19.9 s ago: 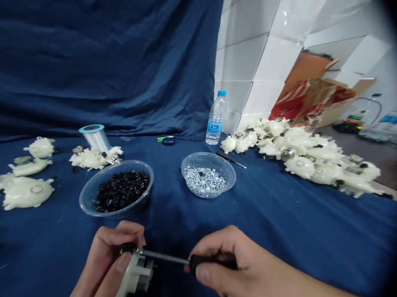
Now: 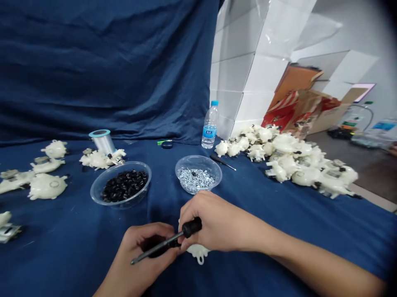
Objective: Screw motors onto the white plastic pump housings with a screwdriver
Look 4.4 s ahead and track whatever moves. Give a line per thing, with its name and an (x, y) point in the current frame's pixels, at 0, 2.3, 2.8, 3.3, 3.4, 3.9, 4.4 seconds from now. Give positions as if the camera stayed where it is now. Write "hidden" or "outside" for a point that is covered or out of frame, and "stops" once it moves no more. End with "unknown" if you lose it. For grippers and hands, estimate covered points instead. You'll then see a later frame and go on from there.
black-handled screwdriver: (180, 234) hidden (179, 226) (179, 223) (179, 225) (179, 215) (187, 198)

